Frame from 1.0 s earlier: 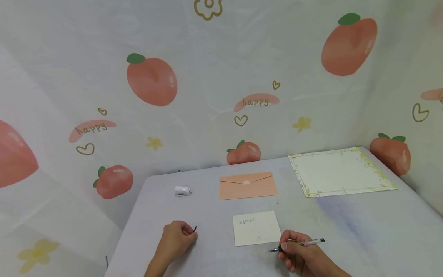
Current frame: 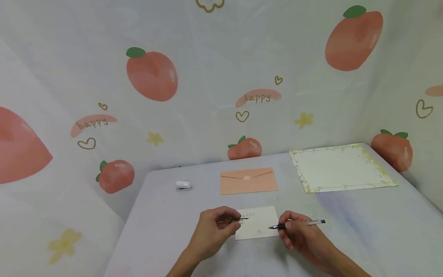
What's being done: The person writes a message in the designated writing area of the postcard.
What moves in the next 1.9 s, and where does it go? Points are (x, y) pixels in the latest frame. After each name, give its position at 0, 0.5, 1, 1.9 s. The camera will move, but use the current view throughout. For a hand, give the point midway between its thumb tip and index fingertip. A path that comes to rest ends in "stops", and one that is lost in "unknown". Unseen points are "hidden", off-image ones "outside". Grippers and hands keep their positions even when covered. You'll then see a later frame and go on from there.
black and clear gel pen: (297, 225) (292, 220) (287, 222) (281, 231)
pen cap with black clip: (240, 219) (252, 220) (258, 223) (257, 233)
left hand: (239, 225) (253, 226) (257, 228) (259, 237)
right hand: (283, 227) (277, 222) (272, 224) (269, 235)

